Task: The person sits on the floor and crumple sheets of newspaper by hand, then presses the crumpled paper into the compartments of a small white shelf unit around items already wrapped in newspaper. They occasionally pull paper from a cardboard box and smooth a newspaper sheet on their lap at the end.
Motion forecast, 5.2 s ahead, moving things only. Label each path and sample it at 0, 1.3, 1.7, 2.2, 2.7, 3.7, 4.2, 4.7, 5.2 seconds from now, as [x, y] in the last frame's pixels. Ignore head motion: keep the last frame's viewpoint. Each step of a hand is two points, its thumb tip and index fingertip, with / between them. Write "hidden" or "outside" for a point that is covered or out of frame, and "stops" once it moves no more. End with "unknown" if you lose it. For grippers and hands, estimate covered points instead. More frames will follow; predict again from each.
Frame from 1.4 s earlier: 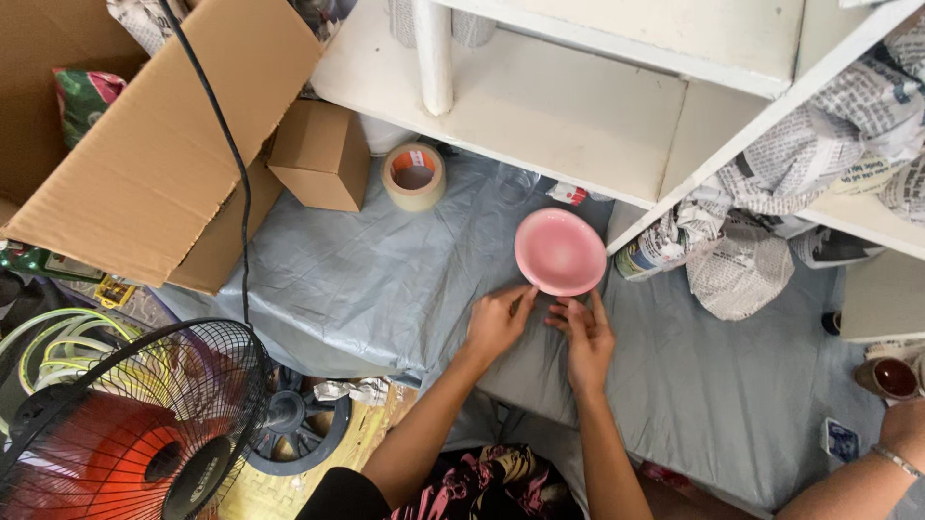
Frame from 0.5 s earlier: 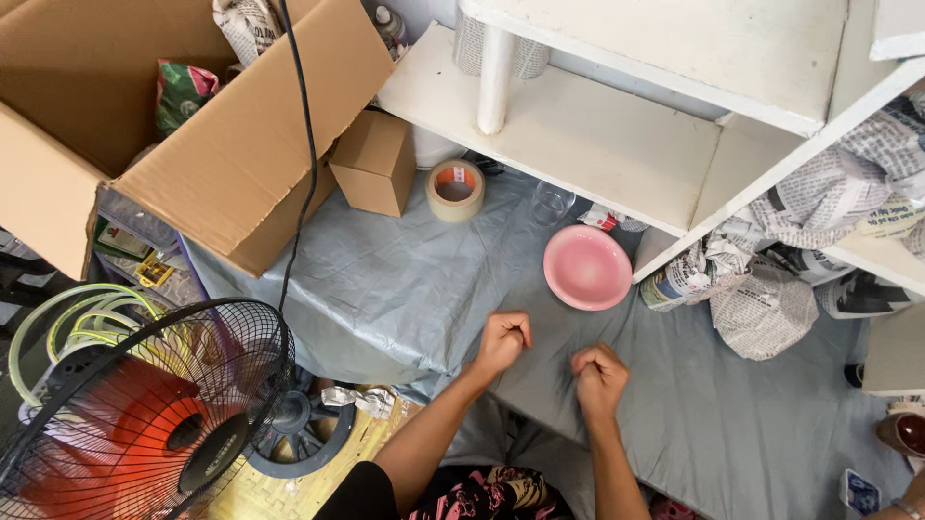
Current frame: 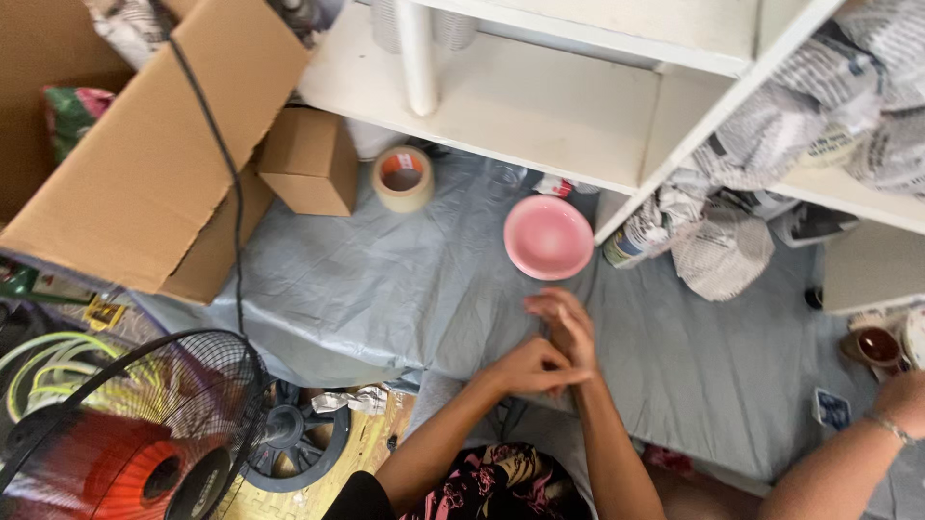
left hand: [578, 368]/[559, 380] [620, 369]/[597, 342] [634, 450]/[634, 362] [570, 334]/[566, 293] [578, 313]/[569, 323] [521, 307]/[519, 289] [516, 241]/[507, 232] [530, 186]/[486, 153] [497, 191]/[474, 161]
right hand: [567, 313]/[547, 311] [622, 309]/[575, 327] [572, 306]/[551, 319] [556, 311]/[576, 316] [539, 323]/[545, 329] [615, 342]/[625, 371] [583, 324]/[598, 345] [557, 313]/[570, 320] [559, 311]/[570, 316]

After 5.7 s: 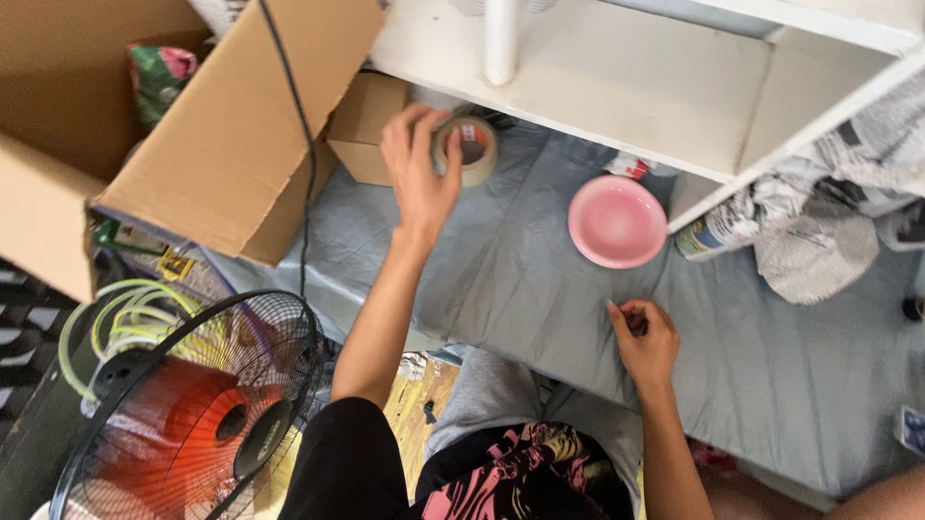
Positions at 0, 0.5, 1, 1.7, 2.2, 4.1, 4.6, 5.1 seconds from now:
stack of folded newspaper pieces: hidden hidden hidden hidden outside outside [918, 395] [795, 402]
left hand: [453, 138]/[443, 116] outside outside outside outside [721, 74]/[727, 16] [870, 414]/[804, 321] [758, 377]/[752, 306]
right hand: [611, 306]/[626, 311] [606, 284]/[624, 284] [550, 71]/[611, 4] outside outside [662, 365]/[677, 367] [827, 408]/[908, 392] [877, 413]/outside

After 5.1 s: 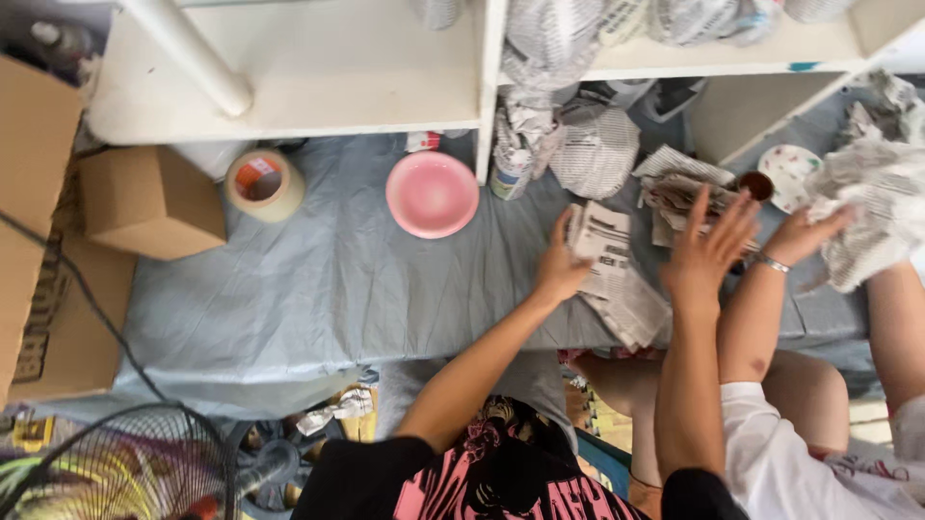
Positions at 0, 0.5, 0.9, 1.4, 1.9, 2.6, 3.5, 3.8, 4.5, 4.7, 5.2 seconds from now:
stack of folded newspaper pieces: [614, 267] [492, 288] [413, 255] [354, 246] [301, 190] [311, 190] stops
newspaper sheet with red masthead: hidden hidden [408, 291] [387, 281] [448, 241] [419, 232] [447, 247] [449, 249] [468, 253] [492, 260] [488, 276]
left hand: [595, 261]/[567, 206] [475, 303]/[435, 261] [376, 268]/[392, 255] [357, 268]/[353, 252] [295, 193]/[246, 177] [424, 264]/[413, 252] [400, 281]/[383, 285] [412, 293]/[381, 253] [437, 304]/[421, 263] [432, 303]/[436, 283] [442, 328]/[462, 307]
right hand: [681, 247]/[710, 188] [680, 209]/[680, 170] [431, 301]/[405, 281] [404, 299]/[394, 278] [452, 244]/[458, 231] [440, 258]/[446, 218] [472, 272]/[493, 229] [481, 268]/[483, 253] [527, 257]/[524, 218] [511, 305]/[481, 289] [484, 344]/[462, 300]

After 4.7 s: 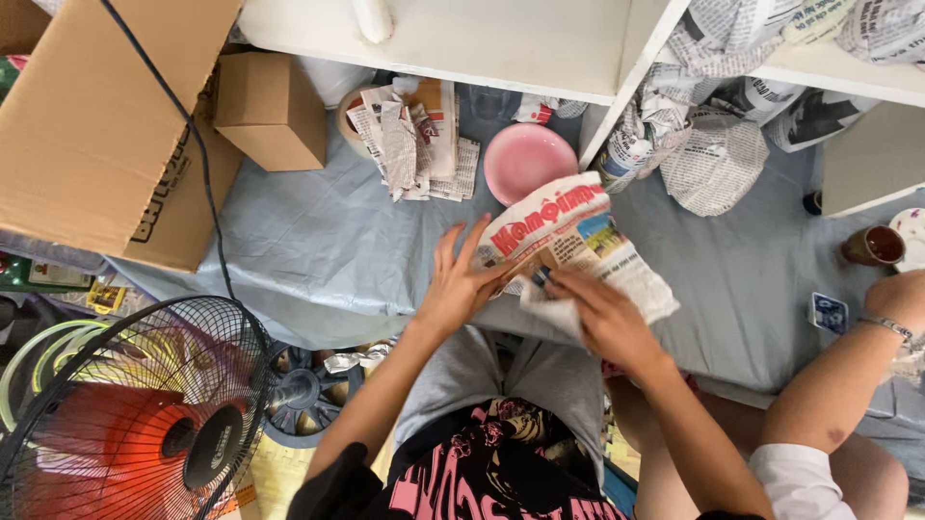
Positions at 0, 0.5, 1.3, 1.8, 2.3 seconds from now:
newspaper sheet with red masthead: [575, 257] [562, 273] [559, 280] [564, 275] [571, 276]
left hand: [501, 284]/[512, 265] [500, 312]/[527, 296] [542, 325]/[548, 282] [546, 330]/[548, 282] [549, 314]/[553, 272]
right hand: [581, 308]/[557, 283] [539, 339]/[529, 289] [541, 336]/[571, 284] [555, 349]/[586, 289] [789, 237]/[846, 235]

